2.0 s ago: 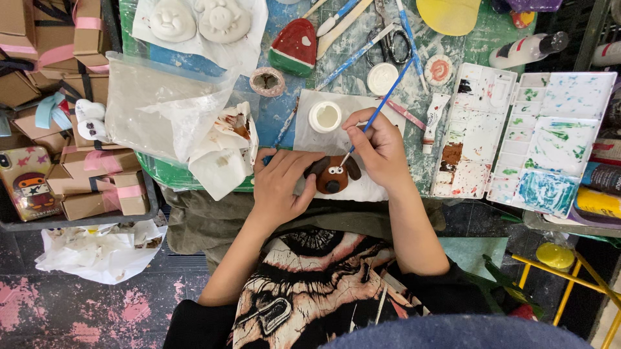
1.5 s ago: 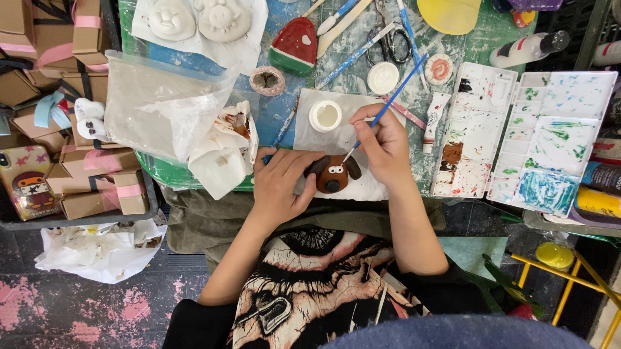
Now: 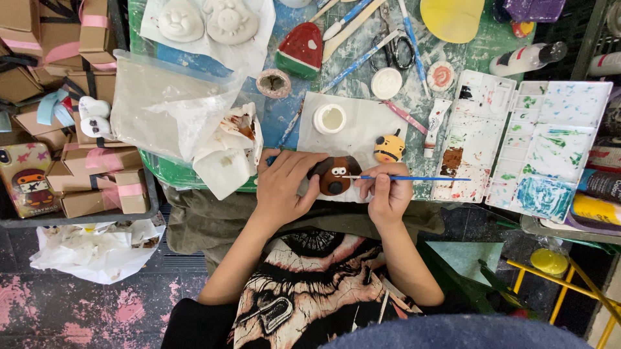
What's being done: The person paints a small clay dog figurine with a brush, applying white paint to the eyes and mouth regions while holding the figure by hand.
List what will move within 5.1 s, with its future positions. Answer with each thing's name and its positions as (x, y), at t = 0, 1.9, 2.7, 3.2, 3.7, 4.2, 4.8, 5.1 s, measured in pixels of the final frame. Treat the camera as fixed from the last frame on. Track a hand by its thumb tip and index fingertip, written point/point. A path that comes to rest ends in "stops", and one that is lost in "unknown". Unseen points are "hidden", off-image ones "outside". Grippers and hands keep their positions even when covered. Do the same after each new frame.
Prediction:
thin blue paintbrush: (407, 177) (404, 184) (416, 161) (406, 139) (382, 115) stops
right hand: (384, 176)/(377, 173) (385, 181)/(376, 177) (401, 159)/(392, 162) (380, 142)/(374, 148) (355, 132)/(355, 140) (356, 129)/(354, 139) stops

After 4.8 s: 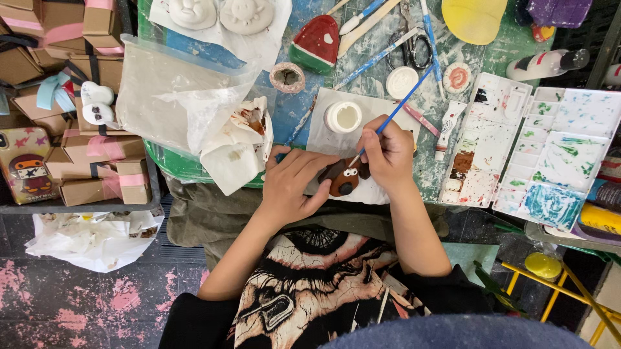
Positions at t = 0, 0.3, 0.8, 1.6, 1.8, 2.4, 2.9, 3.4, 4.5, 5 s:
thin blue paintbrush: (392, 115) (392, 117) (400, 115) (376, 123) (376, 122) (387, 118) (382, 118) (430, 144) (424, 181) (424, 180)
right hand: (369, 129)/(365, 140) (371, 128)/(367, 139) (377, 126)/(372, 136) (351, 140)/(353, 145) (351, 139)/(354, 144) (359, 135)/(360, 144) (358, 132)/(358, 140) (409, 147)/(401, 149) (387, 172)/(397, 172) (390, 173)/(399, 172)

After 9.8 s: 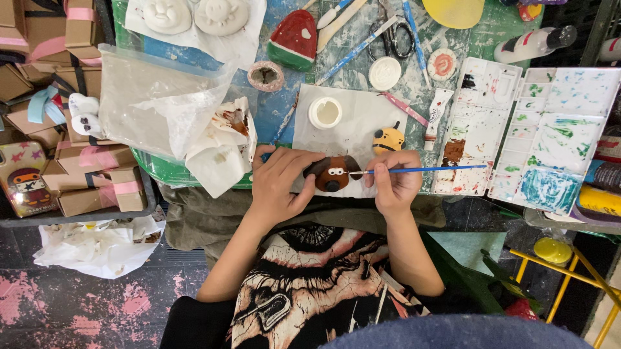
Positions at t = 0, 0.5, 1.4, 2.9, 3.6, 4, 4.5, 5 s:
thin blue paintbrush: (416, 170) (419, 166) (416, 155) (416, 152) (419, 153) (433, 150) (413, 149) (412, 184)
right hand: (380, 164)/(389, 164) (386, 161)/(395, 160) (377, 155)/(388, 155) (376, 153)/(388, 153) (380, 154)/(391, 153) (393, 146)/(405, 147) (373, 146)/(386, 145) (376, 168)/(389, 166)

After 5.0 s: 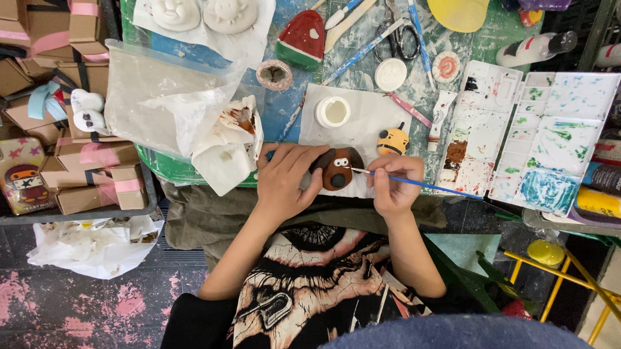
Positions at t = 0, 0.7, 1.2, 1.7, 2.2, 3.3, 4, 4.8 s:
thin blue paintbrush: (416, 183) (411, 173) (415, 168) (430, 140) (429, 114) (446, 92) (439, 98) (436, 130)
left hand: (318, 167)/(323, 147) (302, 164)/(307, 148) (292, 143)/(294, 127) (298, 142)/(299, 125) (299, 141)/(298, 124) (299, 137)/(299, 120) (296, 143)/(297, 123) (304, 172)/(310, 142)
right hand: (381, 167)/(393, 165) (381, 157)/(393, 155) (385, 154)/(398, 155) (374, 122)/(389, 120) (381, 105)/(393, 101) (423, 74)/(422, 77) (417, 83)/(418, 83) (415, 119)/(409, 116)

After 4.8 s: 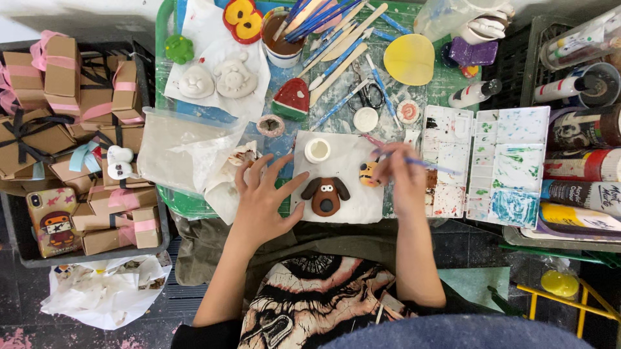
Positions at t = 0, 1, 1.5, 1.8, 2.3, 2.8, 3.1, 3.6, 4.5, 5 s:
thin blue paintbrush: (412, 161) (372, 226) (371, 223) (371, 224) (378, 221) (377, 220) (376, 219) (376, 222) (386, 214) (368, 144)
left hand: (302, 203)/(305, 177) (299, 187)/(301, 175) stops
right hand: (393, 153)/(388, 152) (348, 208)/(350, 208) (347, 204)/(348, 204) (347, 204)/(348, 204) (353, 204)/(352, 205) (354, 203)/(354, 203) (351, 202)/(352, 202) (352, 204)/(352, 204) (362, 198)/(361, 197) (344, 154)/(344, 163)

